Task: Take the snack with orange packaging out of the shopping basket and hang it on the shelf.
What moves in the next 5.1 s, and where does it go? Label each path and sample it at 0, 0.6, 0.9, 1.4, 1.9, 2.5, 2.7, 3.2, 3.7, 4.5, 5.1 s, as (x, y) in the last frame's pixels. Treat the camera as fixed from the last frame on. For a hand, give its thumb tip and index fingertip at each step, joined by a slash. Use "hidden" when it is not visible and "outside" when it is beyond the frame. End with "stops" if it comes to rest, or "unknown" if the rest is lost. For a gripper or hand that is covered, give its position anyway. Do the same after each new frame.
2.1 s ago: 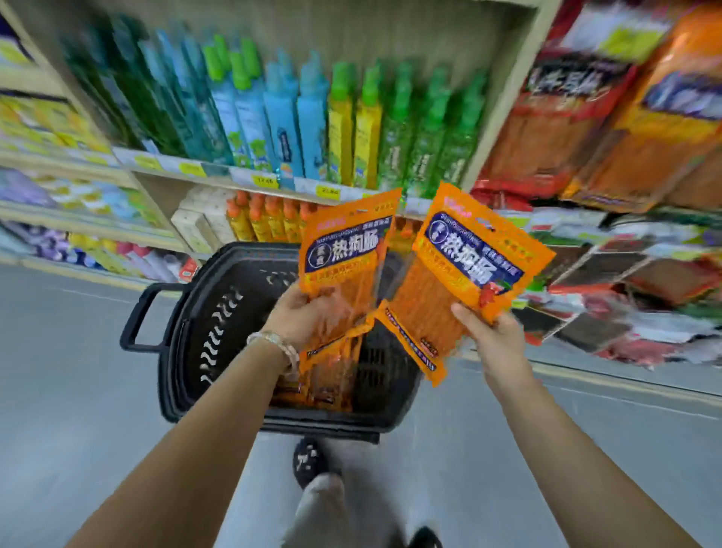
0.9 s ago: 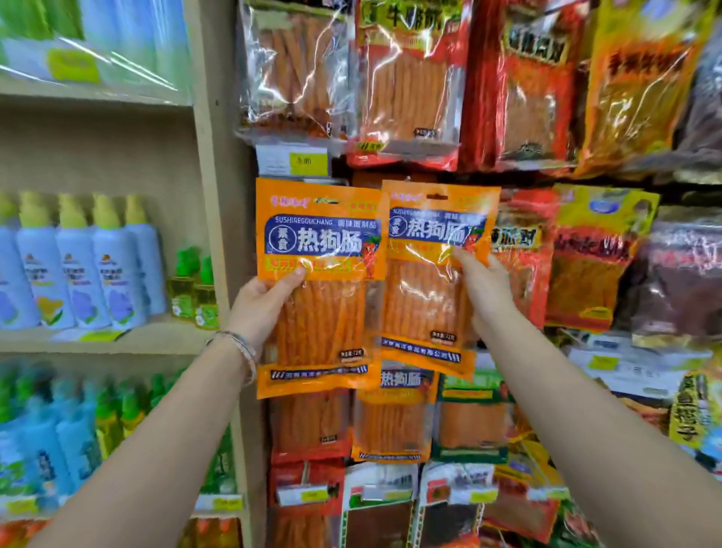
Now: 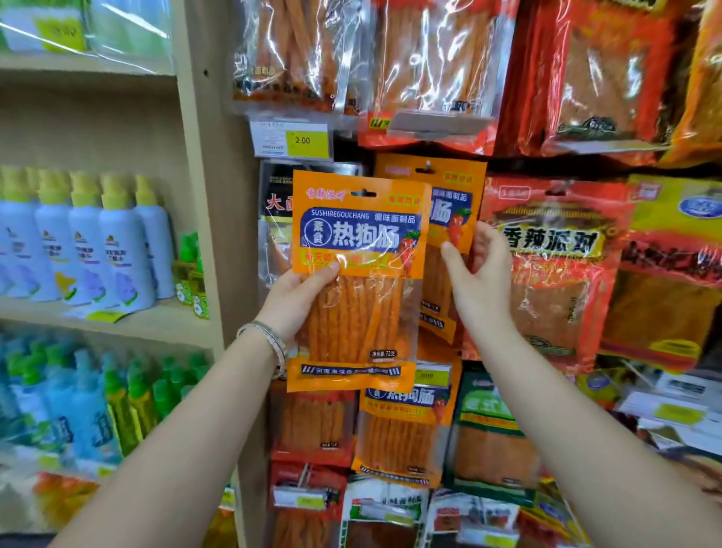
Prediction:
orange snack packet: (355, 282) (435, 279) (436, 261) (427, 256) (416, 239) (413, 228) (413, 238) stops
left hand: (340, 265)/(346, 273) (368, 209)/(362, 179) (395, 164)/(386, 106) (398, 196)/(378, 137) (405, 293)/(394, 237) (407, 285)/(396, 244) (377, 335)/(385, 308) outside outside outside outside
right hand: (445, 242)/(464, 225) (469, 199)/(462, 216) (476, 179)/(470, 200) (462, 195)/(467, 200) (436, 276)/(439, 227) (437, 263)/(428, 223) (410, 309)/(410, 286) outside outside outside outside

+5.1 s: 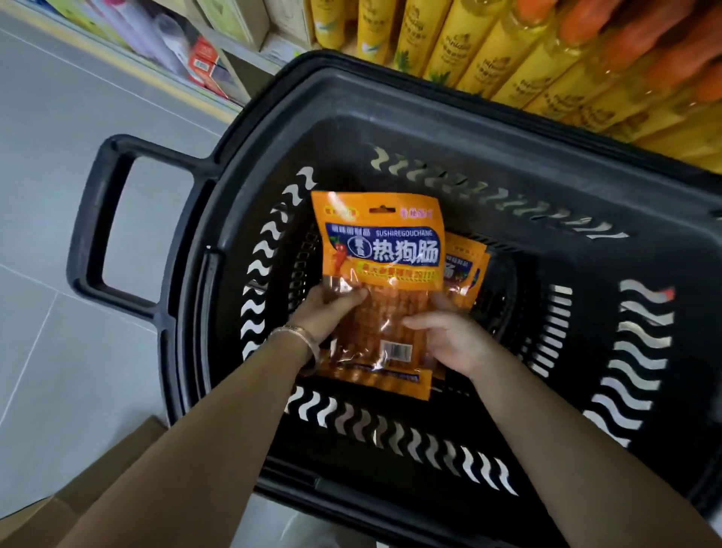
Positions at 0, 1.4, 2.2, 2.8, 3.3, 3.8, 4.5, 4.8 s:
orange snack packet: (381, 294) (488, 315) hidden hidden hidden hidden hidden hidden
orange snack packet: (460, 277) (536, 312) hidden hidden hidden hidden hidden hidden
left hand: (366, 290)/(354, 286) (470, 330)/(477, 257) unknown
right hand: (398, 325)/(392, 292) (596, 281)/(550, 265) unknown

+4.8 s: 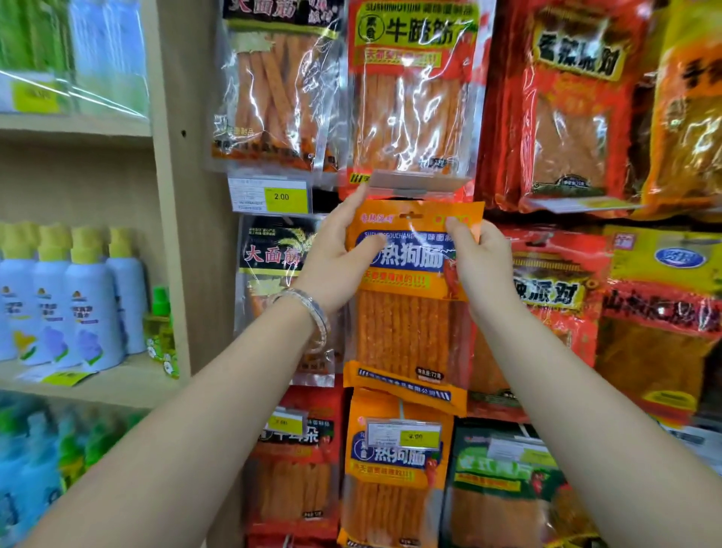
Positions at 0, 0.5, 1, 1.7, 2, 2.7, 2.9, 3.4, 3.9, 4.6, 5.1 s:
orange snack packet: (412, 303) (397, 301) (383, 283) (355, 313) stops
left hand: (381, 232)/(366, 175) (378, 340)/(379, 291) (387, 359)/(376, 304) outside/(288, 537) unknown
right hand: (448, 218)/(460, 245) (438, 292)/(471, 242) (425, 313)/(413, 272) (350, 496)/(347, 482) unknown

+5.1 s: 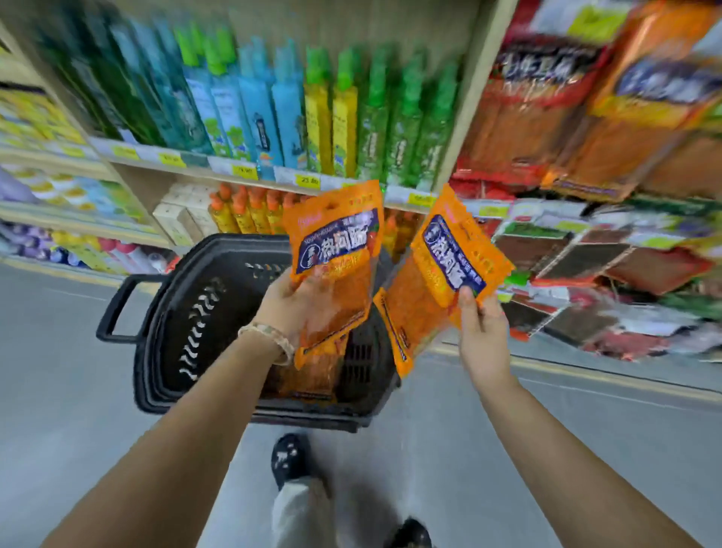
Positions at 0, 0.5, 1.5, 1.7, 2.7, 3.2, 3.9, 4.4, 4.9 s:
orange snack packet: (336, 271) (588, 80) outside outside outside outside outside outside outside
orange snack packet: (438, 277) outside outside outside hidden hidden hidden hidden hidden
left hand: (319, 269)/(328, 277) outside/(528, 51) outside outside unknown
right hand: (461, 290)/(452, 290) outside outside outside outside outside outside (642, 182)/(639, 167) (342, 375)/(340, 367)

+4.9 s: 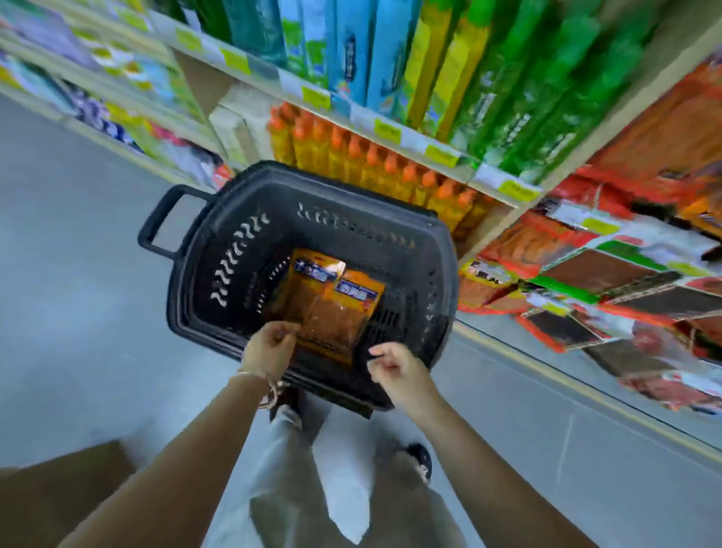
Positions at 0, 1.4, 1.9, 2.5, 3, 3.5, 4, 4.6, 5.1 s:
orange snack packet: (302, 288) (298, 283) (288, 286) (287, 270) (330, 249) outside hidden hidden hidden
orange snack packet: (342, 314) (339, 296) (347, 309) (347, 299) (452, 297) outside hidden hidden hidden
left hand: (292, 336)/(300, 332) (295, 297)/(292, 297) (289, 290)/(288, 288) (287, 279)/(285, 272) (323, 235)/(330, 236) outside unknown
right hand: (368, 365)/(368, 356) (349, 302)/(353, 304) (356, 310)/(366, 314) (351, 304)/(356, 299) (472, 312)/(457, 309) outside unknown

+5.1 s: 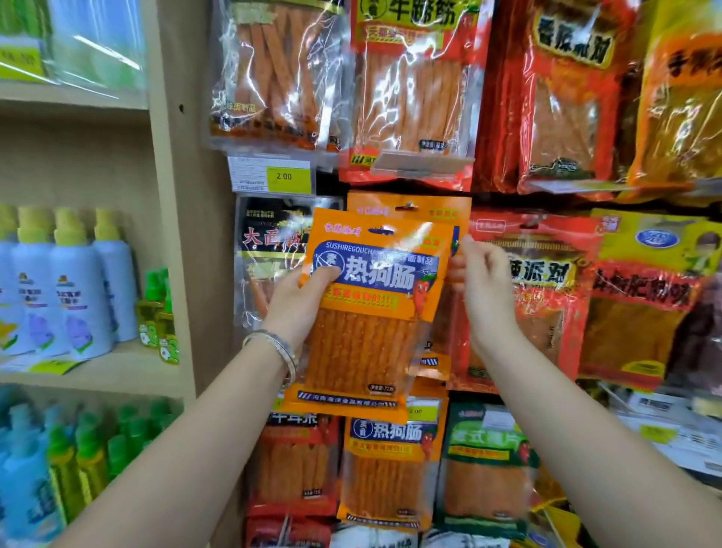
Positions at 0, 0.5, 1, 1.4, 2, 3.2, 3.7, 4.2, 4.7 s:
orange snack packet: (363, 314) (413, 291) (396, 285) (395, 279) (385, 298) hidden hidden hidden hidden
left hand: (336, 262)/(340, 275) (375, 220)/(359, 165) (386, 286)/(380, 241) (374, 360)/(383, 307) (288, 532)/(299, 505) outside outside outside outside
right hand: (460, 236)/(458, 246) (462, 202)/(452, 225) (441, 251)/(470, 223) (419, 361)/(417, 307) (371, 502)/(375, 473) outside outside outside outside

